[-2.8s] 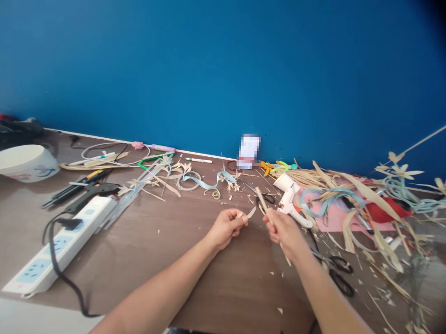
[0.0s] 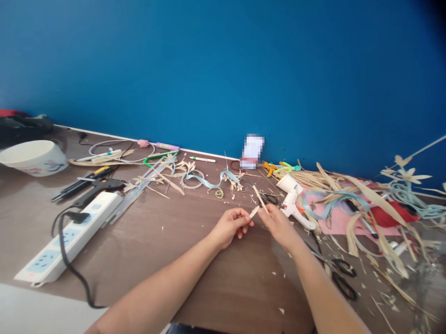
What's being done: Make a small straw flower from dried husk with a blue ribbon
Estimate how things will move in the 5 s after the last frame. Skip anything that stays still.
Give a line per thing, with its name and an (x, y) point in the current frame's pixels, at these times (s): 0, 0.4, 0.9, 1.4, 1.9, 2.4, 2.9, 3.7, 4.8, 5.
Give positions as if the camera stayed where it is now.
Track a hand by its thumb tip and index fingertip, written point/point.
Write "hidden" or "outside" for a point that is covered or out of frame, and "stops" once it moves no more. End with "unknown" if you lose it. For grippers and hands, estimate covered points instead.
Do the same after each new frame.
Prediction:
thin wooden stick: hidden (252, 218) (267, 245) (265, 241) (262, 238) (268, 250) (293, 237) (278, 245) (270, 230) (267, 238)
small dried husk petals: (254, 212) (252, 221) (258, 227) (257, 218) (256, 222) (258, 232) (259, 220) (263, 228) (254, 228) (250, 219)
left hand: (253, 218)/(249, 220) (255, 220)/(252, 224) (258, 229)/(255, 232) (255, 221)/(251, 225) (257, 226)/(255, 230) (260, 234)/(257, 237) (256, 225)/(252, 228) (259, 230)/(254, 233) (258, 229)/(254, 230) (251, 219)/(248, 218)

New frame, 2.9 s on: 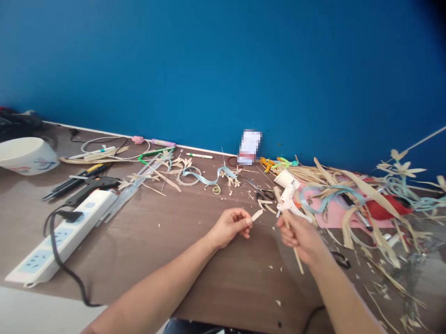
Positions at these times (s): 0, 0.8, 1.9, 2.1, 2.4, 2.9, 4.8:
thin wooden stick: (290, 232) (275, 240) (267, 226) (264, 233) (263, 232) (258, 223) hidden
small dried husk petals: (256, 215) (260, 224) (251, 223) (247, 215) stops
left hand: (253, 221)/(250, 224) (256, 225)/(251, 228) (255, 224)/(252, 225) (248, 215)/(245, 214) (249, 217)/(244, 216) (251, 220)/(246, 220) (252, 222)/(249, 223)
right hand: (285, 211)/(282, 225) (275, 212)/(278, 234) (252, 215)/(257, 221) (253, 217)/(254, 220) (250, 220)/(254, 223) (252, 219)/(253, 230) unknown

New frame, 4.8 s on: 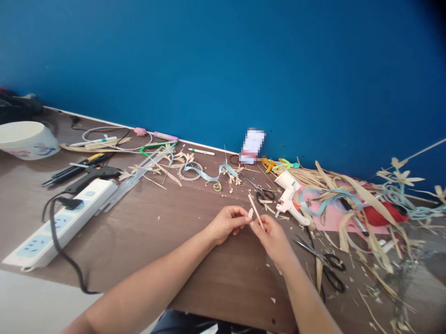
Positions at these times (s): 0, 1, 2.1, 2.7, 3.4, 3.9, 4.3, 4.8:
large black-handled scissors: (323, 261) (323, 261) (328, 267) (275, 256) stops
small dried husk petals: (250, 214) (249, 221) (252, 222) stops
left hand: (253, 219)/(249, 221) (251, 218)/(246, 217) (254, 223)/(250, 216) (257, 230)/(254, 218) stops

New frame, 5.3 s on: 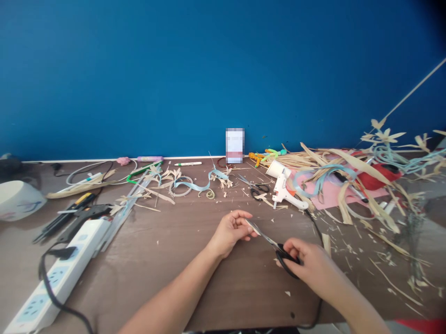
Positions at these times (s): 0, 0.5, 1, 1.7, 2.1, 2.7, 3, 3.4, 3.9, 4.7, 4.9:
large black-handled scissors: (279, 249) (289, 251) (288, 260) (283, 259) (282, 258) (284, 259) (315, 258) (351, 254) (340, 249) stops
left hand: (255, 229)/(250, 218) (250, 222)/(248, 218) (247, 216)/(246, 219) (250, 222)/(251, 227) (250, 224)/(250, 229) (250, 224)/(250, 229) (248, 218)/(250, 223) (249, 220)/(248, 224) (247, 218)/(243, 221) (254, 224)/(253, 225) (250, 218)/(249, 222)
right hand: (280, 259)/(287, 260) (283, 257)/(289, 258) (285, 269)/(295, 271) (284, 268)/(291, 268) (282, 266)/(293, 268) (284, 267)/(292, 268) (313, 267)/(319, 267) (352, 259)/(361, 264) (347, 254)/(356, 252) (256, 220)/(256, 223) (262, 200)/(260, 194)

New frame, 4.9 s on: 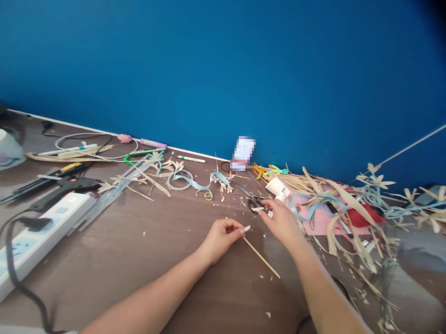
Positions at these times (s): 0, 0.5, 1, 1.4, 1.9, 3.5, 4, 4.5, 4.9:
large black-handled scissors: (336, 283) (336, 283) (336, 283) (336, 283) (336, 283) (329, 280) (305, 266) (279, 252) (253, 238)
small dried husk petals: (247, 228) (238, 222) (234, 218) (234, 218) (235, 220) (236, 219) (234, 221) (232, 219) (230, 216)
left hand: (247, 230)/(245, 234) (243, 223)/(241, 222) (240, 220)/(238, 222) (242, 221)/(240, 222) (241, 222)/(238, 224) (241, 224)/(236, 227) (239, 222)/(237, 226) (238, 219)/(235, 224) (236, 219)/(235, 221)
right hand: (260, 214)/(259, 207) (261, 212)/(259, 214) (241, 221)/(238, 224) (244, 225)/(238, 224) (243, 223)/(242, 227) (325, 289)/(330, 281) unknown

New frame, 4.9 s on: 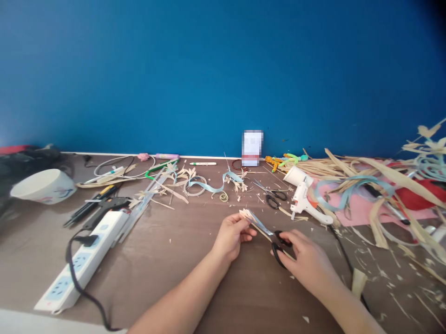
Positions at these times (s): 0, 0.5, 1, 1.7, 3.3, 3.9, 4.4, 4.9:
large black-handled scissors: (272, 238) (271, 237) (272, 238) (272, 239) (345, 262) stops
small dried husk petals: (246, 215) (247, 216) (246, 217) (245, 216) (257, 224) stops
left hand: (253, 218)/(253, 220) (254, 219)/(252, 221) (254, 219)/(252, 223) (254, 218)/(252, 223) (263, 226)/(259, 231) (265, 228)/(263, 227) (266, 229)/(263, 229) (251, 214)/(260, 223)

